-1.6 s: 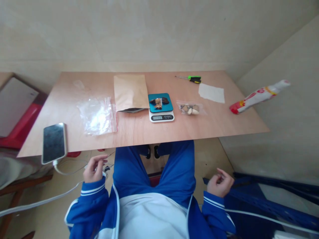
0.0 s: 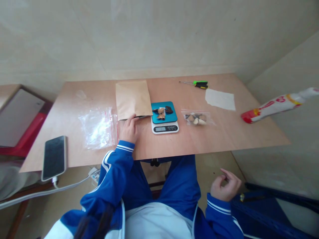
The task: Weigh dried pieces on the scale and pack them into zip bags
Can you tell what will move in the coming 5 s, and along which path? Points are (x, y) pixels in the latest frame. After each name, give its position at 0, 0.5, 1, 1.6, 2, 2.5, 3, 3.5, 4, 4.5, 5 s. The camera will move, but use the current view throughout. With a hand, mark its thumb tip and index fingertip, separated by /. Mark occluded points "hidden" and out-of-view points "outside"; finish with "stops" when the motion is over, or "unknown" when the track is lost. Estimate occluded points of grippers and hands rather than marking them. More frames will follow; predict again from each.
brown kraft paper pouch: (134, 100) (134, 100) (134, 100) (134, 100) (134, 100) (134, 100) (134, 100) (133, 102) (133, 102) (133, 106) (132, 107)
flat dark dried piece: hidden hidden hidden hidden hidden (156, 135) (166, 122) (169, 114) stops
left hand: (136, 125)/(140, 118) (141, 122)/(139, 114) (137, 118)/(136, 120) (140, 118)/(136, 114) (138, 121)/(137, 119) (155, 139)/(153, 130) (149, 134)/(145, 123) (132, 122)/(132, 112) (129, 114)/(131, 112) (127, 118)/(130, 117) (126, 115)/(129, 114)
right hand: (223, 176)/(221, 170) (230, 177)/(229, 169) (225, 175)/(227, 168) (224, 175)/(223, 168) (224, 172)/(223, 166) (184, 142)/(183, 137) (171, 120)/(172, 118) (172, 112)/(172, 110) (134, 126)/(127, 121) (130, 120)/(130, 119) (135, 126)/(133, 125)

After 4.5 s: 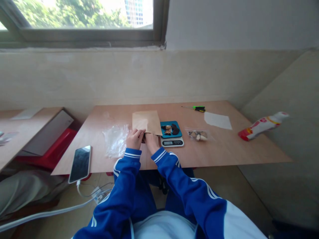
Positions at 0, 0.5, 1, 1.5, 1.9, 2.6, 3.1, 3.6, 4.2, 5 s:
thin dark dried piece: hidden (147, 135) (173, 124) stops
tan and brown dried slice: hidden hidden hidden hidden hidden hidden (158, 139) (169, 127) (173, 127) (173, 127)
left hand: (143, 131)/(145, 131) (142, 129)/(144, 129) (141, 129)/(142, 128) (141, 134)/(143, 132) (144, 136)/(145, 134) (144, 137)/(145, 135) (141, 136)/(143, 134) (141, 137)/(143, 135) (142, 138)/(144, 137) (122, 144)/(122, 146)
right hand: (144, 134)/(144, 134) (150, 137)/(147, 137) (174, 120)/(175, 121) (186, 127)/(183, 126) (158, 147)/(149, 144) (143, 142)/(144, 142) (157, 141)/(157, 135) (172, 129)/(170, 124) (187, 139)/(183, 136) (194, 145)/(188, 142)

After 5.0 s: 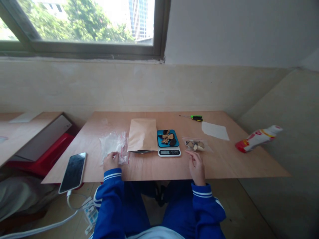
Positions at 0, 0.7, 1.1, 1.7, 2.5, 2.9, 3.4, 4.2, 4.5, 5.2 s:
clear zip bag: (114, 146) (149, 144) (156, 148) (148, 144) (153, 147) (156, 148) (153, 148) (154, 150) stops
flat dark dried piece: (172, 142) (172, 142) (172, 142) (173, 140) (173, 139) (165, 131) hidden hidden hidden hidden
left hand: (118, 152)/(118, 154) (150, 157)/(146, 147) (155, 158)/(155, 149) (141, 146)/(140, 150) (149, 144)/(149, 137) (156, 147)/(153, 137) (147, 149)/(148, 152) (150, 148)/(150, 150) (151, 148)/(151, 146) (148, 148)/(148, 154)
right hand: (190, 156)/(185, 152) (155, 152)/(154, 151) (155, 154)/(156, 155) (169, 142)/(167, 143) (171, 137)/(170, 137) (166, 130)/(160, 132) (170, 132)/(168, 130) (170, 132)/(170, 133) (160, 135)/(160, 127) (166, 134)/(163, 134)

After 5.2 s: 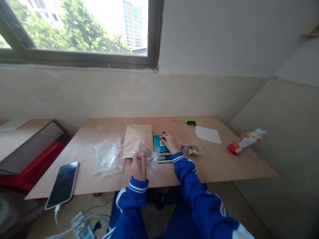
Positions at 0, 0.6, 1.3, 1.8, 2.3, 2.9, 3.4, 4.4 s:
clear zip bag: (149, 157) (150, 158) (144, 159) (152, 157) (156, 166) (154, 167) (158, 162) (153, 164)
dark chunky dried piece: (163, 139) (156, 146) hidden hidden hidden hidden hidden hidden
left hand: (144, 155)/(144, 160) (145, 157)/(145, 162) (135, 161)/(136, 166) (141, 168)/(150, 162) (142, 157)/(143, 158) (134, 157)/(138, 155) (135, 156)/(137, 155) (133, 155)/(135, 156)
right hand: (162, 139)/(159, 140) (155, 147)/(151, 144) (156, 144)/(151, 139) (157, 154)/(158, 146) (171, 153)/(166, 161) (172, 158)/(170, 158) (180, 153)/(176, 154) (170, 156)/(169, 156)

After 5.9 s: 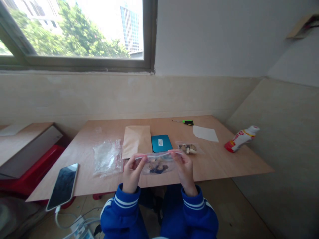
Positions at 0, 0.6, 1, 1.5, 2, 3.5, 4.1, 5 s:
clear zip bag: (158, 164) (155, 163) (159, 161) (156, 162) (156, 159) (154, 158) (154, 160) (154, 164)
right hand: (172, 152)/(169, 153) (168, 154)/(168, 150) (170, 154)/(170, 155) (167, 154)/(164, 157) (159, 154)/(158, 151) (159, 152)/(156, 155) (160, 152)/(156, 159) (162, 155)/(159, 159)

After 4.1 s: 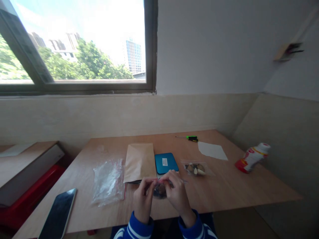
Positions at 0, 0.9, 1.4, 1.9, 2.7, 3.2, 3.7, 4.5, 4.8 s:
clear zip bag: (160, 188) (160, 193) (147, 188) (202, 170) (194, 164) stops
left hand: (155, 182)/(156, 182) (147, 180)/(148, 180) (130, 180)/(130, 184) (143, 182)/(146, 181) (132, 181)/(139, 168) (134, 169)/(139, 164) (136, 172)/(140, 167) (134, 165)/(138, 161) (133, 166)/(137, 162)
right hand: (165, 177)/(161, 185) (167, 179)/(164, 185) (163, 186)/(161, 184) (215, 167)/(218, 169) (178, 166)/(183, 159) (139, 176)/(131, 172) (137, 169)/(129, 167) (165, 160)/(162, 154) (160, 163)/(161, 155)

